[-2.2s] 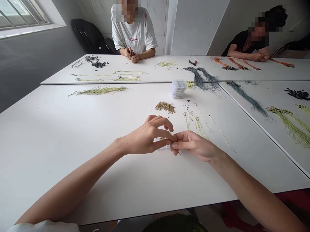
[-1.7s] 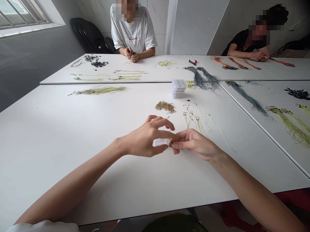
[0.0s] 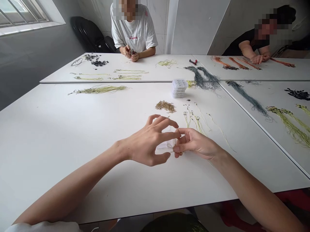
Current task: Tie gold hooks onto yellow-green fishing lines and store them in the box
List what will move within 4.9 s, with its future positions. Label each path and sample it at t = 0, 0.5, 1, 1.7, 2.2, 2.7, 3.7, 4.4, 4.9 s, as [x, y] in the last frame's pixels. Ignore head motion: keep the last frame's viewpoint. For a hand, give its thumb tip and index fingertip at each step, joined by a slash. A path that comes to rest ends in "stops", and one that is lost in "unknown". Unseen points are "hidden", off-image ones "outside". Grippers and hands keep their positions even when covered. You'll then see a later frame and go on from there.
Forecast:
yellow-green fishing line with gold hook: [172, 144] [173, 146] [175, 148] [170, 139] [178, 134] [178, 134] [179, 130] [173, 127] [174, 128]
left hand: [167, 153]/[184, 142] [175, 154]/[179, 155] [177, 154]/[182, 156] [175, 143]/[179, 141] [179, 136]/[179, 142] [179, 133]/[179, 140] [181, 133]/[182, 141] [173, 128]/[174, 137] [176, 132]/[179, 137]
right hand: [175, 151]/[174, 141] [175, 153]/[175, 139] [175, 153]/[168, 133] [175, 141]/[173, 130] [178, 127]/[181, 124] [178, 127]/[181, 124] [181, 126]/[179, 119] [182, 126]/[180, 127] [177, 130]/[176, 128]

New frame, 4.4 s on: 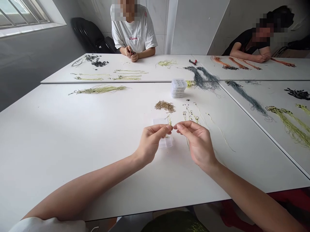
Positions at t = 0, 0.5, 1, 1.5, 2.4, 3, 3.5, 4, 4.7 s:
yellow-green fishing line with gold hook: [171, 126] [172, 127] [175, 127] [171, 134] [161, 139] [152, 141] [150, 141] stops
left hand: [171, 127]/[172, 136] [174, 131]/[177, 136] [177, 132]/[183, 134] [174, 139]/[182, 126] [158, 145]/[165, 146] [151, 144]/[155, 147] [148, 142]/[151, 145] [148, 143]/[150, 146] [149, 142]/[153, 145]
right hand: [179, 125]/[178, 126] [175, 129]/[175, 128] [178, 129]/[178, 128] [177, 135]/[176, 139] [160, 147]/[160, 148] [151, 146]/[153, 148] [153, 146]/[147, 141] [155, 145]/[151, 146] [155, 141]/[152, 145]

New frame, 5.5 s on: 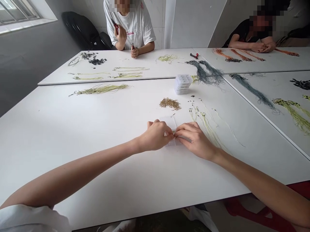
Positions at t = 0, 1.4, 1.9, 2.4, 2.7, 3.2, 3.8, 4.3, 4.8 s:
left hand: [175, 136]/[174, 143] [176, 134]/[169, 140] [174, 135]/[173, 134] [175, 135]/[174, 136] [166, 144]/[171, 143] [167, 142]/[166, 145] [165, 137]/[165, 142] [164, 144]/[170, 142] [169, 134]/[169, 135]
right hand: [178, 137]/[175, 139] [180, 136]/[178, 142] stops

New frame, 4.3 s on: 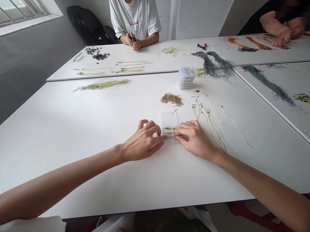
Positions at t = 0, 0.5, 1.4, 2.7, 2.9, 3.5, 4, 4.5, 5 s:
left hand: [162, 142]/[169, 140] [168, 131]/[168, 132] [167, 142]/[175, 137] [166, 141]/[168, 137] [166, 142]/[170, 137] [168, 143]/[175, 137] stops
right hand: [179, 136]/[179, 141] [179, 136]/[178, 141] [177, 136]/[174, 137] [179, 135]/[177, 141] [179, 136]/[177, 141] [178, 137]/[176, 138] [178, 135]/[175, 139] stops

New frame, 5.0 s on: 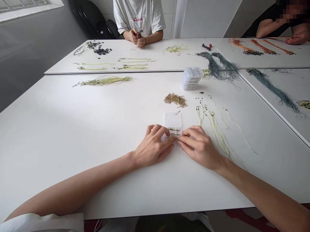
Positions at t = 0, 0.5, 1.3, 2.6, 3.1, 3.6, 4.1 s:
left hand: [170, 145]/[178, 139] [170, 146]/[175, 141] [165, 142]/[169, 138] [168, 144]/[171, 141] [166, 142]/[172, 137] [166, 142]/[170, 136] [165, 144]/[174, 139]
right hand: [183, 140]/[178, 143] [182, 145]/[179, 147] [182, 144]/[179, 147] [181, 146]/[179, 147] [181, 146]/[179, 147] [181, 146]/[178, 146] [179, 145]/[174, 136]

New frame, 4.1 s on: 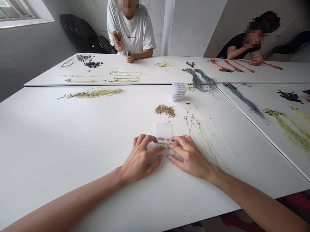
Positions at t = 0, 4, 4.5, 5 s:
yellow-green fishing line: hidden [186, 143] [185, 168] [193, 170]
right hand: [171, 155]/[167, 147] [188, 128]/[187, 131] [181, 152]/[180, 157] [185, 149]/[183, 149]

